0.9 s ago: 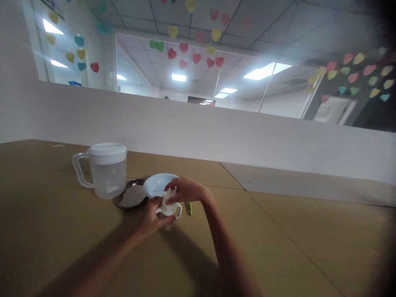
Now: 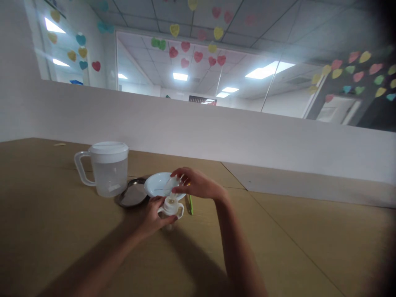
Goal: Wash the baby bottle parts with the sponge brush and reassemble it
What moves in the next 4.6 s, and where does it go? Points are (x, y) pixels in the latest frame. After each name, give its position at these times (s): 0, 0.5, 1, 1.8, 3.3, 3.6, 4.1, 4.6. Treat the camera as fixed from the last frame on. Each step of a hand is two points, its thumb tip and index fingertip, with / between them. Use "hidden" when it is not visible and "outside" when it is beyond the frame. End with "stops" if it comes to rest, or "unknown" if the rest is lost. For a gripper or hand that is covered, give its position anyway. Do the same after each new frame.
clear bottle cap: (175, 185) (159, 189) stops
clear silicone nipple: (171, 197) (171, 197) (171, 197) hidden (181, 169) (178, 178) (167, 186) (174, 180)
weighted straw with white disc: hidden (169, 222) (169, 222) hidden (177, 181) (175, 188) (169, 188) (163, 187)
left hand: (174, 215)/(171, 202) (175, 215)/(171, 200) (175, 214)/(172, 199) (175, 216)/(171, 207) (160, 198)/(164, 190) (160, 197)/(166, 192) (161, 196)/(166, 193) (158, 193)/(163, 192)
right hand: (173, 190)/(171, 177) (172, 188)/(170, 187) (173, 182)/(171, 185) (166, 203)/(164, 201) (186, 163)/(183, 160) (180, 173)/(178, 172) (171, 177)/(171, 178) (179, 172)/(179, 174)

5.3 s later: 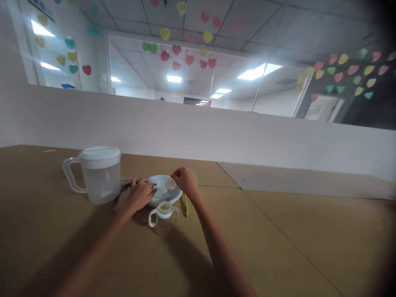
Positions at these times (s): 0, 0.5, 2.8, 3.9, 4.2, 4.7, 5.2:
translucent pitcher with white lid: (101, 175) (101, 175) (103, 171) (127, 172) (133, 172) (136, 181) (136, 182)
clear silicone nipple: (170, 183) (161, 182) hidden hidden hidden hidden hidden
left hand: (157, 189)/(158, 187) (161, 191)/(159, 180) (84, 152)/(83, 157) unknown
right hand: (174, 175)/(173, 176) (160, 185)/(160, 182) (195, 200)/(191, 201) stops

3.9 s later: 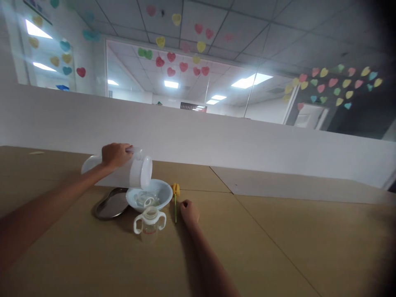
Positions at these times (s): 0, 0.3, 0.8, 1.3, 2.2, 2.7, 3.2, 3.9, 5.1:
translucent pitcher with white lid: (115, 175) (121, 175) (122, 184) (122, 185) (87, 177) stops
yellow sponge brush with green handle: (176, 200) (176, 200) (176, 200) (176, 200) (176, 200) (176, 200) (176, 199) (181, 192) (168, 186)
right hand: (184, 204)/(182, 205) (184, 204)/(181, 204) (184, 204)/(181, 204) (184, 205)/(182, 204) (184, 204)/(182, 205) (184, 205)/(182, 205) (179, 209)/(177, 210) (181, 202)/(180, 201) (174, 201)/(171, 196)

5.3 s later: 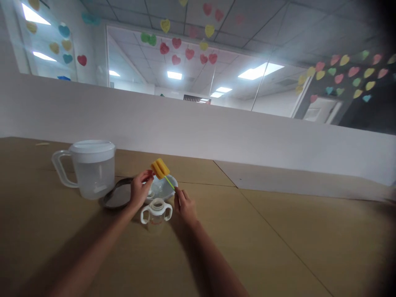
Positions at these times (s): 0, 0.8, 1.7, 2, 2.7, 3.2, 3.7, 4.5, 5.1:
yellow sponge brush with green handle: (168, 180) (168, 180) (168, 185) (168, 191) (171, 181) (175, 180) (174, 180) (175, 180) (165, 190)
clear bottle cap: (148, 188) (148, 188) (148, 188) (148, 188) (148, 188) (148, 188) (148, 188) (155, 185) (144, 173)
weighted straw with white disc: (150, 176) (152, 179) (145, 174) (145, 175) (149, 177) (140, 168) (127, 182) (115, 189) (115, 189)
left hand: (153, 176)/(153, 172) (155, 180)/(156, 176) (150, 176)/(146, 174) (151, 176)/(146, 174) (152, 177)/(151, 176) (144, 172)/(143, 171) (125, 181)/(128, 180) (157, 187)/(163, 181) (140, 172)/(140, 170)
right hand: (177, 195)/(174, 188) (178, 196)/(173, 186) (178, 198)/(174, 192) (180, 199)/(176, 197) (182, 195)/(178, 189) (182, 194)/(179, 188) (183, 195)/(179, 190) (183, 195)/(180, 190) (177, 202)/(174, 202)

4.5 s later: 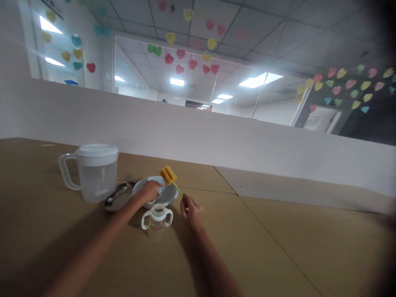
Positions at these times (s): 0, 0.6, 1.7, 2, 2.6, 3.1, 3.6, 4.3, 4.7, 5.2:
yellow sponge brush with green handle: (176, 186) (166, 196) (167, 195) (167, 197) (167, 196) (167, 196) (169, 197) (168, 196) (172, 192) (178, 188)
clear bottle cap: (157, 191) (146, 178) (145, 181) (148, 183) (149, 187) (150, 188) (152, 188) (149, 188) (144, 184) (124, 186)
left hand: (157, 193)/(164, 186) (142, 177)/(142, 175) (141, 180)/(142, 178) (146, 183)/(147, 178) (152, 187)/(150, 182) (153, 190)/(152, 183) (156, 192)/(153, 185) (155, 190)/(151, 186) (150, 185)/(146, 175) (128, 187)/(127, 179)
right hand: (183, 201)/(180, 196) (177, 208)/(174, 209) (179, 207)/(176, 207) (179, 207)/(176, 207) (177, 204)/(176, 204) (177, 203)/(176, 203) (175, 204)/(176, 204) (175, 201)/(181, 207) (180, 197)/(183, 206) (185, 194)/(185, 205)

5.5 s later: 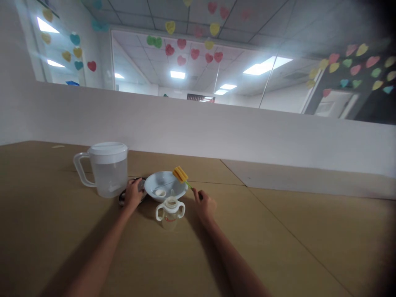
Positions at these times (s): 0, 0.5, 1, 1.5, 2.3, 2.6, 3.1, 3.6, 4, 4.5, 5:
yellow sponge brush with green handle: (187, 184) (187, 184) (187, 184) (188, 183) (181, 190) (182, 191) (181, 192) (180, 194) (188, 183) (182, 186) (184, 186)
clear silicone nipple: hidden hidden hidden (171, 185) (163, 179) (162, 181) (162, 182) (160, 185) (154, 182) stops
left hand: (140, 190)/(142, 179) (164, 188)/(162, 193) (167, 189)/(167, 193) (173, 183)/(174, 184) (163, 180)/(161, 177) (163, 181)/(161, 179) (163, 182)/(161, 183) (161, 180)/(157, 192) (159, 181)/(157, 179) (161, 182)/(157, 176) (162, 182)/(162, 178)
right hand: (195, 188)/(196, 199) (195, 188)/(195, 199) (195, 188)/(195, 199) (199, 187)/(195, 197) (192, 192)/(193, 203) (193, 193)/(195, 204) (193, 193)/(195, 204) (193, 193)/(195, 205) (194, 190)/(196, 198) (188, 193)/(192, 201) (189, 193)/(193, 201)

